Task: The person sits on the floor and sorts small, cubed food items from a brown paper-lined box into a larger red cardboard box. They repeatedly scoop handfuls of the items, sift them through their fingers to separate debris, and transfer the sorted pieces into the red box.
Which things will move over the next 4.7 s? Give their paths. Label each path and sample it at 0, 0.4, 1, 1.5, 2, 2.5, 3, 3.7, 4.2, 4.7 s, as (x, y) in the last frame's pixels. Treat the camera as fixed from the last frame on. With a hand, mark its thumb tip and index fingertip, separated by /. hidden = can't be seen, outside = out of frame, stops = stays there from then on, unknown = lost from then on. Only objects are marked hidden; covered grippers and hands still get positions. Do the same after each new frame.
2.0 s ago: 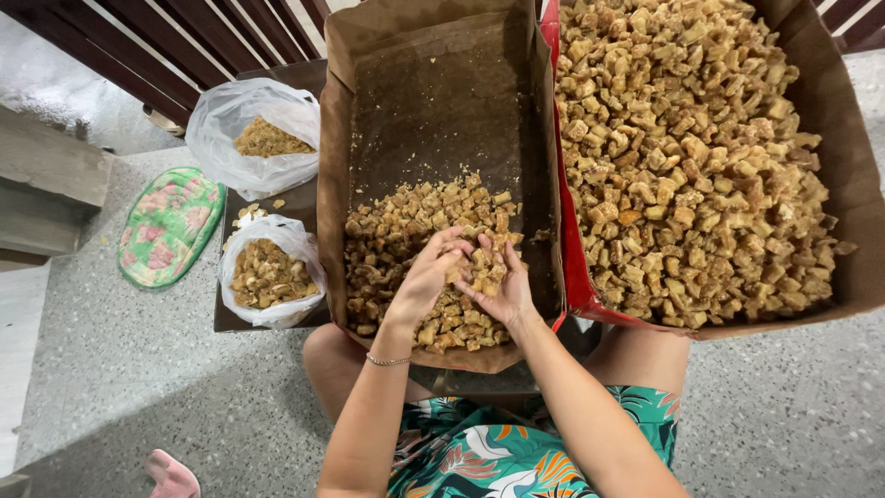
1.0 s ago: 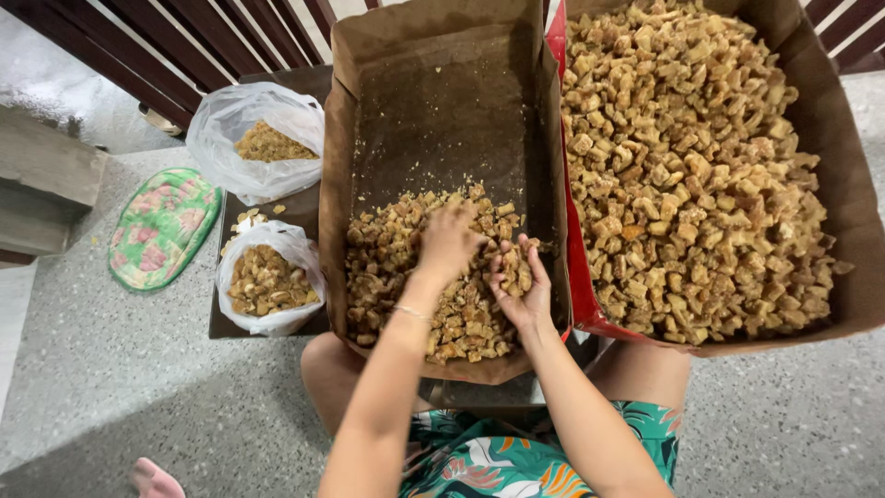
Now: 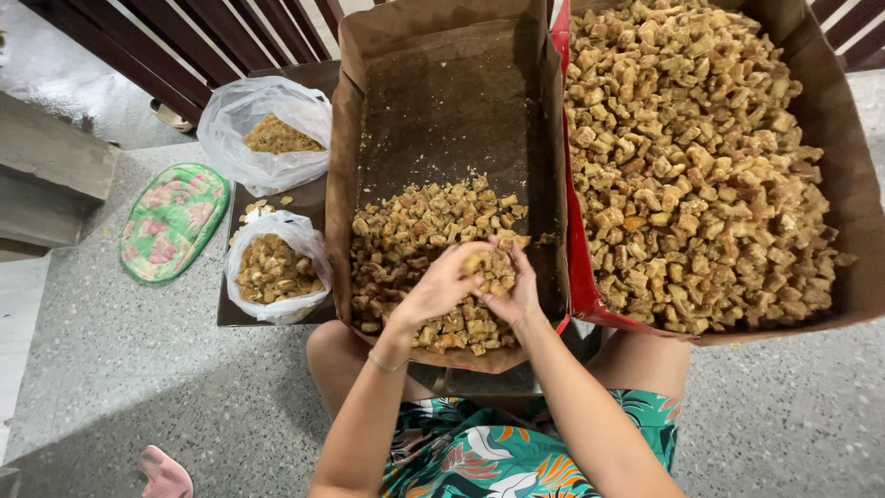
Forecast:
handful of golden food cubes: (492, 271) (496, 271) (503, 267) (728, 168) hidden hidden hidden hidden hidden hidden
left hand: (473, 279)/(489, 254) (470, 249)/(480, 225) (427, 295)/(424, 278) (428, 305)/(420, 289) (435, 212)/(415, 189) (481, 275)/(467, 239) (407, 275)/(402, 277) (483, 237)/(491, 233) (488, 234)/(499, 225) (452, 272)/(434, 246)
right hand: (516, 242)/(489, 238) (517, 245)/(488, 236) (517, 244)/(500, 239) (776, 128)/(736, 146) (565, 214)/(553, 227) (527, 246)/(516, 247) (523, 244)/(512, 247) (512, 245)/(480, 244) (518, 246)/(488, 245) (529, 245)/(499, 240)

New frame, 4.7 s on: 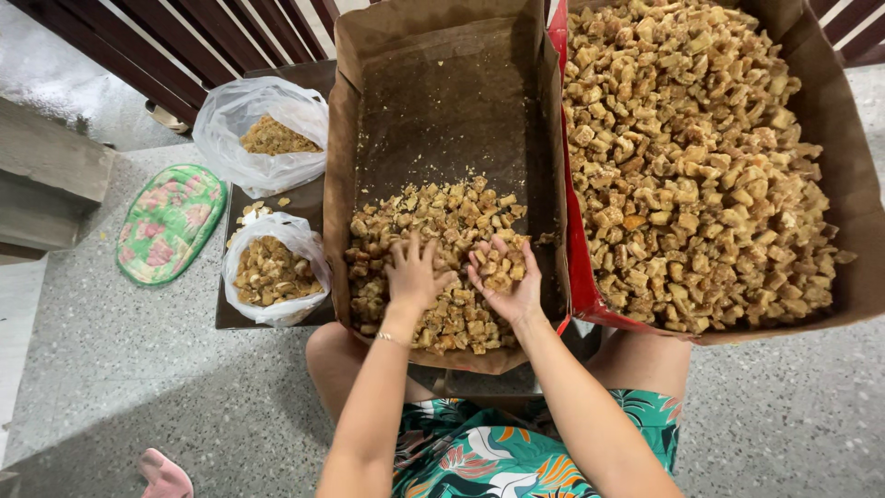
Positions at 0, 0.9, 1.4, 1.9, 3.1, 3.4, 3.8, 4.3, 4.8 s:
handful of golden food cubes: (502, 267) (496, 267) (499, 269) (702, 164) hidden hidden hidden hidden hidden
left hand: (450, 271)/(431, 244) (476, 247)/(487, 241) (407, 270)/(415, 263) (396, 257)/(404, 247) (441, 305)/(443, 287) (450, 243)/(448, 259) (485, 244)/(501, 246) (457, 248)/(481, 229) (477, 314)/(468, 284)
right hand: (527, 241)/(496, 237) (518, 242)/(480, 238) (509, 240)/(490, 232) (712, 145)/(709, 136) (517, 237)/(500, 234) (529, 235)/(490, 226) (521, 232)/(488, 238) (522, 235)/(491, 232) (544, 233)/(522, 220)

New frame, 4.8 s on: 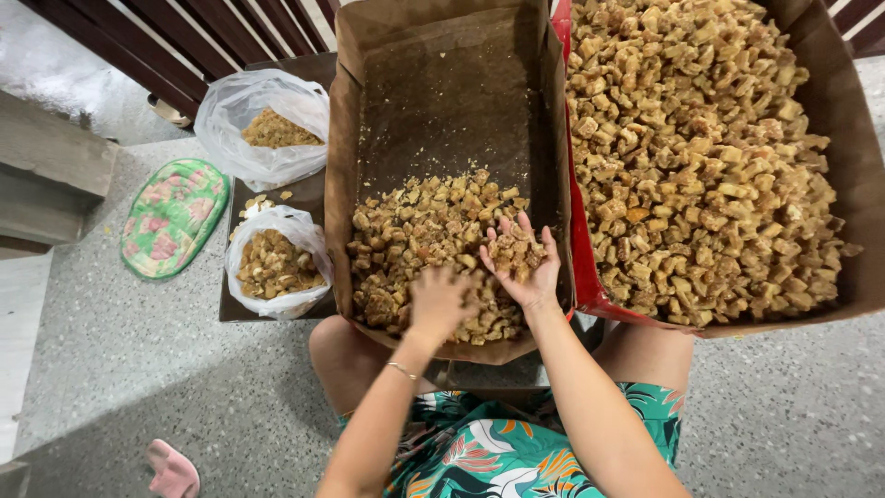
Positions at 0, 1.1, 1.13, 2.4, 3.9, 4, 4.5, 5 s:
handful of golden food cubes: (517, 252) (501, 262) (501, 262) (500, 261) (502, 262) (504, 261) (716, 150) hidden
left hand: (477, 308)/(469, 279) (494, 228)/(508, 222) (486, 227)/(498, 220) (397, 262)/(402, 245) (452, 251)/(455, 233) (433, 271)/(430, 254) (440, 297)/(421, 269) (505, 272)/(483, 237)
right hand: (545, 227)/(523, 214) (520, 231)/(490, 227) (520, 231)/(490, 227) (519, 231)/(491, 218) (521, 233)/(496, 229) (522, 233)/(500, 228) (750, 107)/(737, 116) (573, 193)/(568, 195)

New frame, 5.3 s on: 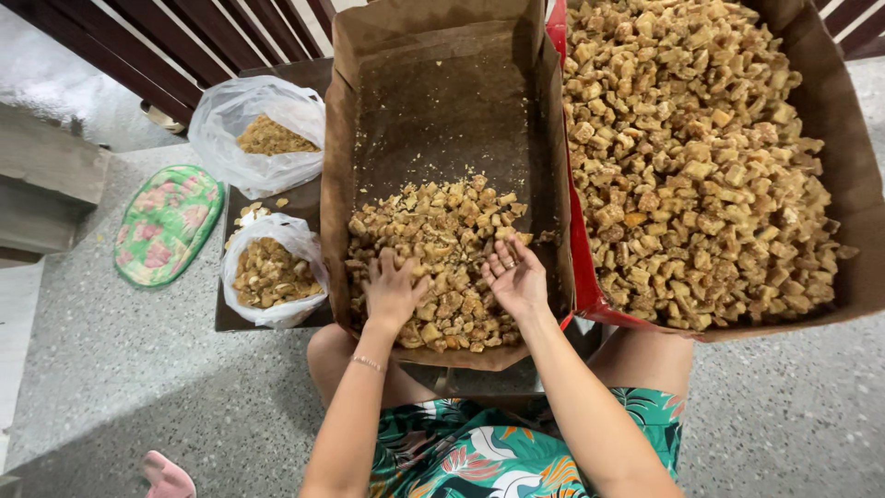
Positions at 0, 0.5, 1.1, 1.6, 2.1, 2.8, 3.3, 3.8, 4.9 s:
handful of golden food cubes: hidden hidden (494, 276) (511, 264) (513, 262) (497, 269) stops
left hand: (428, 281)/(414, 262) (472, 267)/(473, 250) (484, 274)/(510, 259) (434, 258)/(459, 223) (426, 307)/(420, 281) (484, 280)/(508, 258) (421, 263)/(447, 229) (424, 285)/(411, 269) (465, 272)/(500, 251)
right hand: (519, 242)/(511, 240) (514, 246)/(490, 244) (521, 243)/(483, 237) (526, 238)/(502, 234) (536, 240)/(513, 231) (528, 241)/(489, 235) (521, 241)/(496, 236) (523, 240)/(495, 232) (514, 244)/(490, 240)

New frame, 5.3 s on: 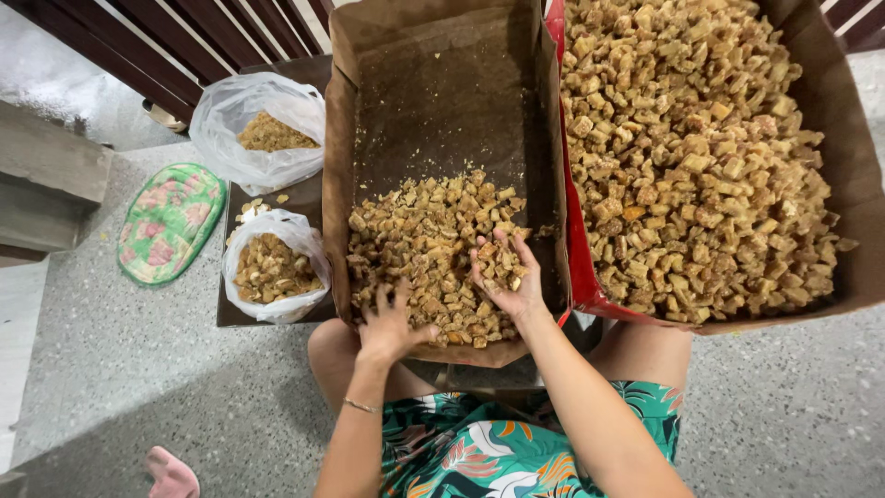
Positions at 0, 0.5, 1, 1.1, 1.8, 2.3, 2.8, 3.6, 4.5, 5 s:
handful of golden food cubes: (501, 263) (713, 156) hidden hidden hidden hidden hidden hidden hidden hidden
left hand: (437, 332)/(402, 276) (443, 348)/(420, 283) (457, 263)/(457, 253) (455, 256)/(462, 249) (474, 244)/(484, 222) (482, 256)/(488, 255) (463, 246)/(473, 241) (488, 260)/(495, 238) (416, 280)/(418, 267) (495, 249)/(494, 246)
right hand: (517, 235)/(500, 232) (734, 95)/(764, 87) (504, 236)/(493, 230) (504, 237)/(486, 233) (513, 238)/(481, 233) (505, 241)/(483, 235) (512, 242)/(487, 232) (517, 239)/(487, 228) (526, 234)/(506, 223) (516, 241)/(487, 232)

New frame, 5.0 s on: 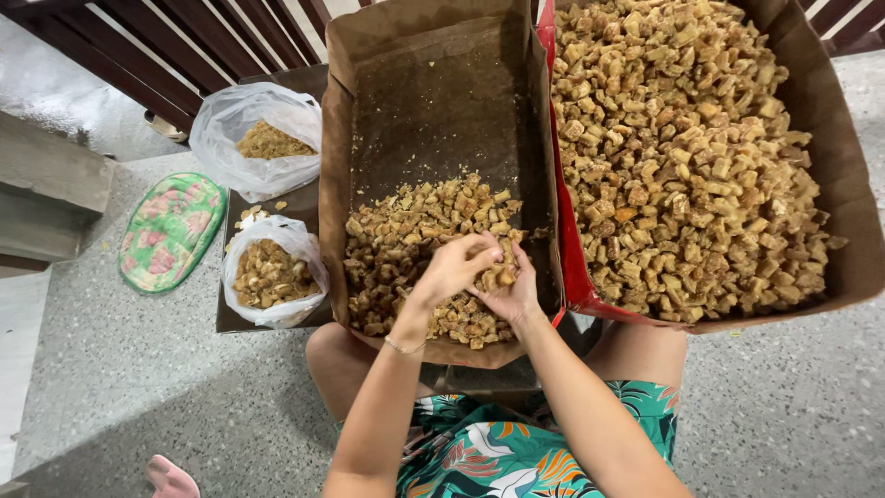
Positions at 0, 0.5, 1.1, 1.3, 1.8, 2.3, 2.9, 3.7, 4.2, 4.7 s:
handful of golden food cubes: (498, 268) (496, 261) (700, 150) (735, 146) hidden hidden hidden hidden hidden hidden
handful of golden food cubes: hidden hidden hidden hidden hidden hidden hidden (481, 265) (522, 256) (518, 258)
left hand: (493, 250)/(493, 247) (415, 262)/(415, 252) (404, 283)/(398, 270) (469, 269)/(460, 241) (513, 245)/(527, 233) (401, 238)/(412, 233) (501, 299)/(482, 272) (465, 240)/(479, 242) (446, 240)/(445, 223) (436, 264)/(431, 257)
right hand: (514, 242)/(485, 234) (519, 238)/(493, 228) (767, 103)/(722, 118) (809, 74)/(784, 87) (610, 212)/(605, 203) (513, 267)/(510, 237) (503, 281)/(512, 262) (518, 230)/(481, 232) (544, 231)/(521, 230) (535, 233)/(518, 224)

